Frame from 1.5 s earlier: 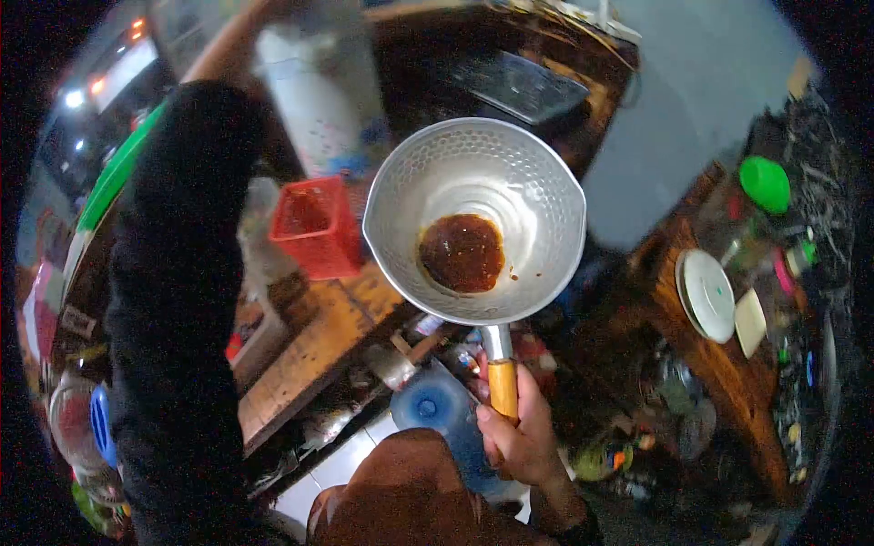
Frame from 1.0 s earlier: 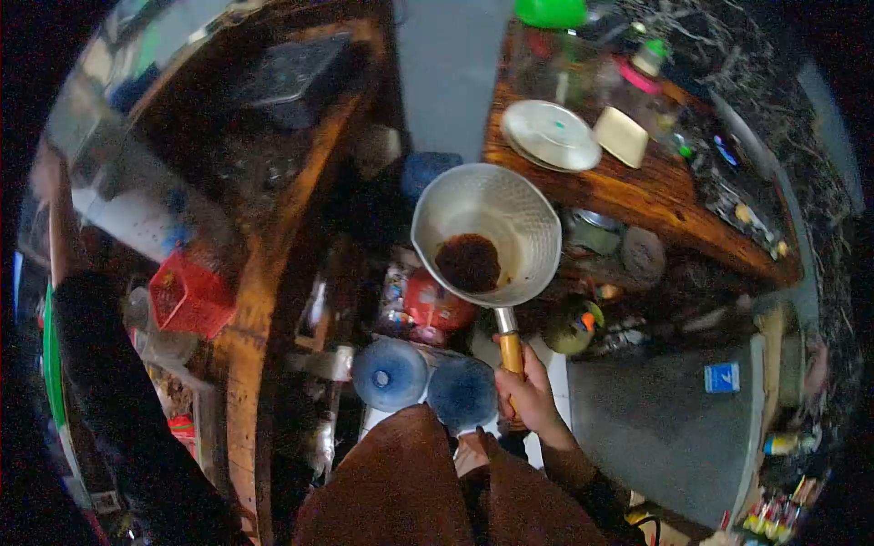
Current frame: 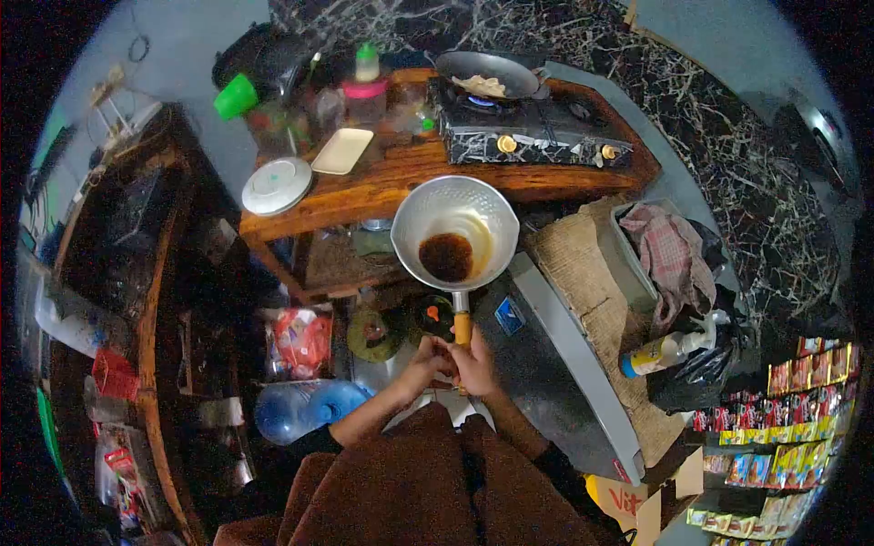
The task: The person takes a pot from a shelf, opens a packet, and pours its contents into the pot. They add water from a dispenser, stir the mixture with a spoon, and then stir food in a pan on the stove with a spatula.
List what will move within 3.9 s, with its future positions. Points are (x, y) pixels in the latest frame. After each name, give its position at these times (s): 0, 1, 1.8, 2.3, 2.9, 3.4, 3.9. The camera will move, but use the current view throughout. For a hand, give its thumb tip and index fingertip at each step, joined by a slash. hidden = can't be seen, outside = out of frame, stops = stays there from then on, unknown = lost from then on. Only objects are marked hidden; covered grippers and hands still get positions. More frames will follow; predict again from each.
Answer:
metal saucepan with wooden handle: (455, 238) (205, 396) (200, 528) (203, 535) (202, 533) (200, 529) (193, 468)
left hand: (449, 362)/(448, 348) (248, 447)/(252, 442) outside outside outside outside (245, 508)/(230, 509)
right hand: (452, 345)/(455, 328) (252, 410)/(247, 407) (141, 481)/(138, 478) (137, 499)/(139, 503) (143, 500)/(143, 499) (81, 430)/(78, 424) (313, 361)/(319, 366)

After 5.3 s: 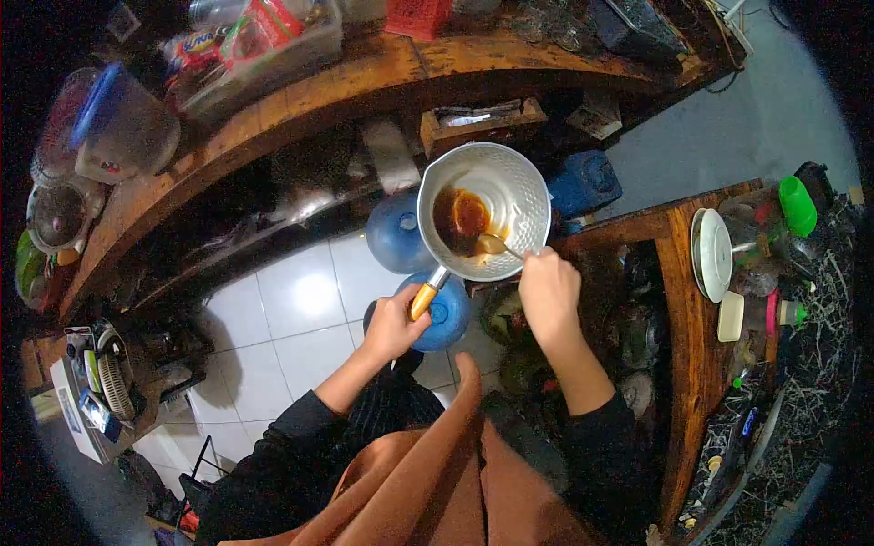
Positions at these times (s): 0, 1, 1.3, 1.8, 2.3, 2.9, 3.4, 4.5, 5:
metal saucepan with wooden handle: (482, 214) (495, 229) (493, 237) (503, 245) (488, 237) (487, 234) (498, 239) (493, 242) (504, 245)
long gold metal spoon: (505, 250) (496, 245) (514, 229) (497, 236) (483, 257) (487, 252) (500, 231) (490, 267) (491, 271)
left hand: (424, 313)/(424, 292) (442, 321)/(442, 304) (440, 325)/(440, 312) (444, 329)/(442, 315) (433, 323)/(432, 304) (434, 321)/(432, 302) (437, 321)/(437, 302) (430, 320)/(431, 302) (439, 322)/(439, 302)
right hand: (535, 263)/(533, 267) (522, 259)/(521, 266) (535, 243)/(532, 241) (528, 262)/(518, 249) (517, 276)/(507, 262) (517, 269)/(511, 257) (527, 263)/(519, 245) (512, 296)/(506, 281) (516, 299)/(507, 278)

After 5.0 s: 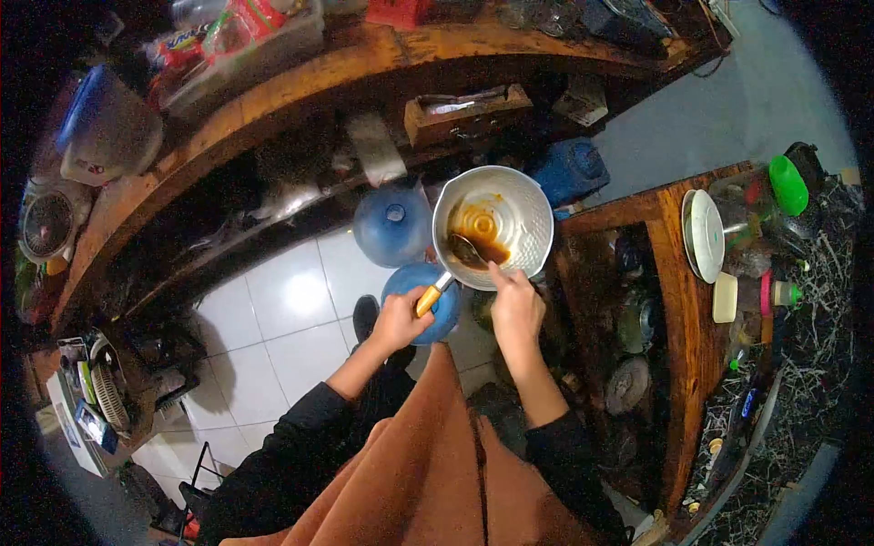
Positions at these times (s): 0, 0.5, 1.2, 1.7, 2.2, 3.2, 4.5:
metal saucepan with wooden handle: (492, 231) (483, 228) (477, 221) (477, 221) (482, 226) (477, 223) (489, 239)
long gold metal spoon: (479, 257) (478, 265) (486, 256) (475, 259) (485, 251) (498, 246) (518, 233)
right hand: (506, 284)/(496, 263) (506, 286)/(499, 277) (509, 280)/(502, 272) (499, 287)/(492, 272) (510, 283)/(506, 264) (524, 279)/(516, 262) (544, 230)/(553, 223)

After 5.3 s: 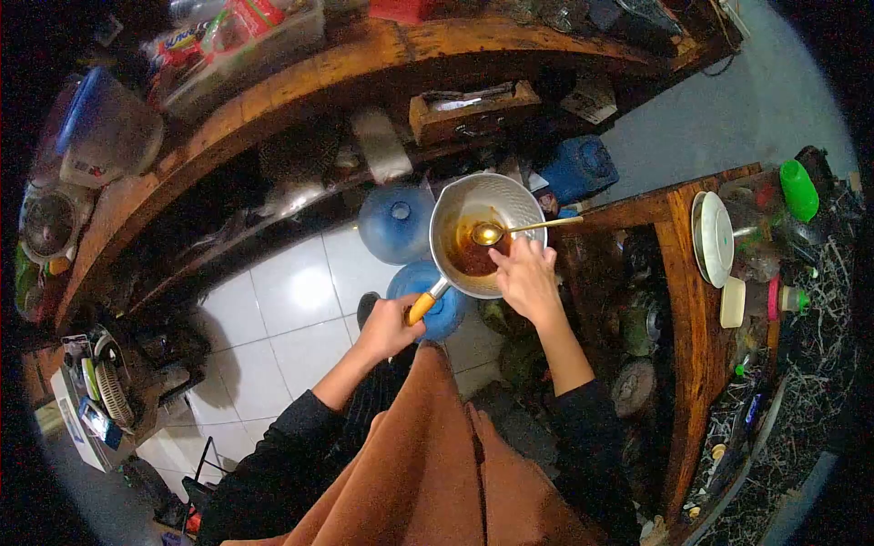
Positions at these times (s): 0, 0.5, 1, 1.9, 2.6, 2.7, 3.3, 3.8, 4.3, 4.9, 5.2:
metal saucepan with wooden handle: (488, 238) (503, 248) (554, 265) (694, 504) (724, 523) (728, 515) (739, 435) (744, 404) (745, 386) stops
long gold metal spoon: (522, 228) (533, 242) (579, 294) outside outside (705, 544) (724, 462) (732, 430) (734, 413) (736, 411) (735, 405)
metal spatula: hidden hidden hidden hidden hidden hidden hidden hidden (757, 501) (774, 452) (762, 439)
left hand: (420, 324)/(421, 304) (424, 325)/(429, 304) (447, 323)/(456, 303) (620, 505)/(636, 487) (689, 517)/(696, 503) (697, 509)/(704, 496) (710, 430)/(716, 419) (714, 408)/(719, 395) (711, 393)/(715, 384) (716, 387)/(720, 376) (714, 380)/(719, 369)
right hand: (501, 274)/(495, 260) (554, 267)/(556, 251) (608, 338)/(604, 324) outside outside outside (726, 475)/(720, 480) (701, 465)/(706, 469) (740, 521)/(728, 533) (763, 477)/(761, 481) (753, 470)/(750, 478)

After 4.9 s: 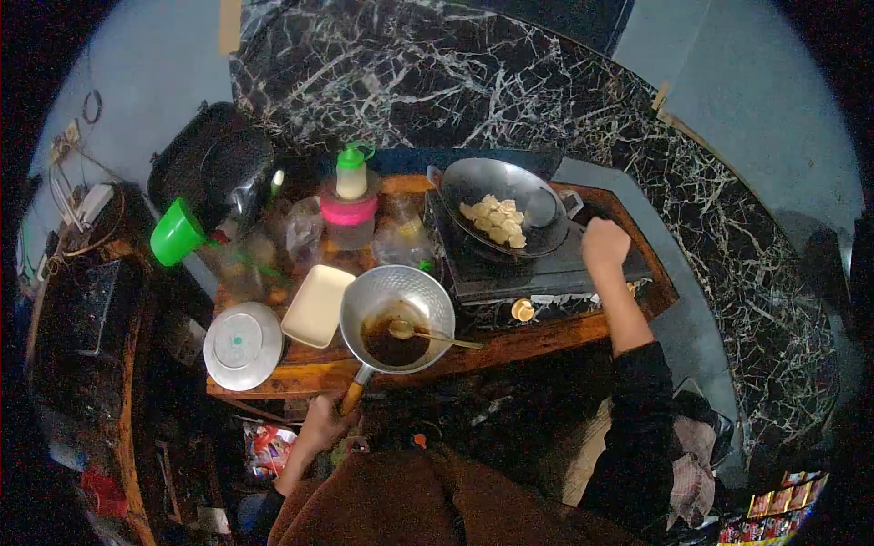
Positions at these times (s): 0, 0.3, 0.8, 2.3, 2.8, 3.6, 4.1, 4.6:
metal saucepan with wooden handle: (396, 321) (391, 322) (391, 330) (390, 343) (389, 343) (397, 340) (396, 342) (394, 350)
long gold metal spoon: (432, 337) (425, 337) (426, 345) (427, 356) (426, 355) (433, 353) (432, 354) (431, 362)
metal spatula: (553, 213) (534, 226) (531, 215) (526, 196) (534, 200) (521, 198) (522, 205) (516, 200)
left hand: (357, 413)/(351, 397) (350, 413)/(346, 394) (354, 425)/(350, 410) (363, 433)/(353, 424) (361, 433)/(351, 423) (367, 431)/(358, 423) (366, 436)/(354, 423) (366, 445)/(357, 433)
right hand: (589, 235)/(597, 236) (576, 245)/(590, 245) (566, 238)/(573, 240) (563, 220)/(563, 227) (570, 230)/(579, 231) (563, 232)/(562, 240) (565, 231)/(566, 238) (563, 234)/(573, 235)

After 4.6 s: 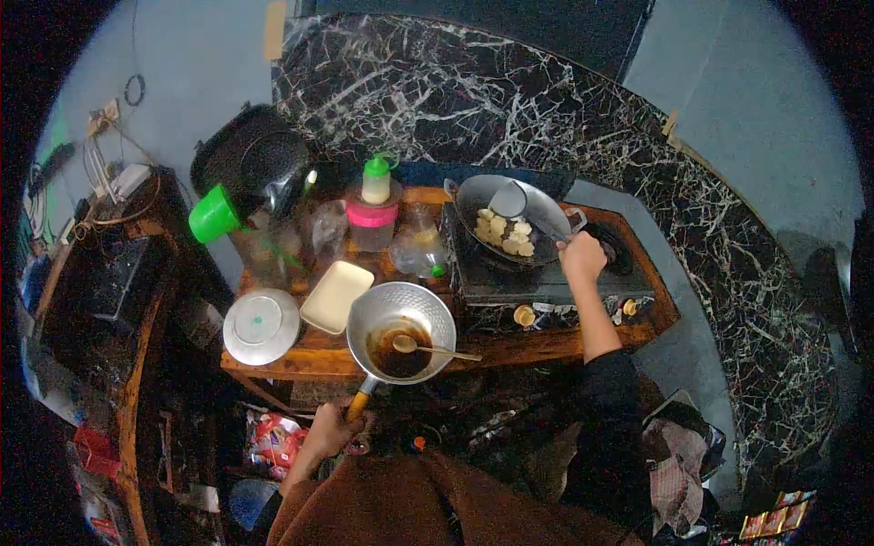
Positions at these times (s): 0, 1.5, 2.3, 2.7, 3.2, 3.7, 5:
metal spatula: (520, 212) (504, 218) (520, 225) (514, 226) (519, 233) (520, 230) (534, 238)
left hand: (366, 420)/(359, 409) (362, 428)/(356, 417) (355, 434)/(350, 419) (358, 431)/(352, 416) (366, 428)/(363, 414) (364, 421)/(358, 409) (369, 420)/(367, 410)
right hand: (562, 244)/(571, 245) (559, 245)/(559, 251) (562, 251)/(561, 257) (559, 255)/(570, 253) (564, 262)/(572, 262) (558, 254)/(558, 259) (577, 260)/(579, 265)

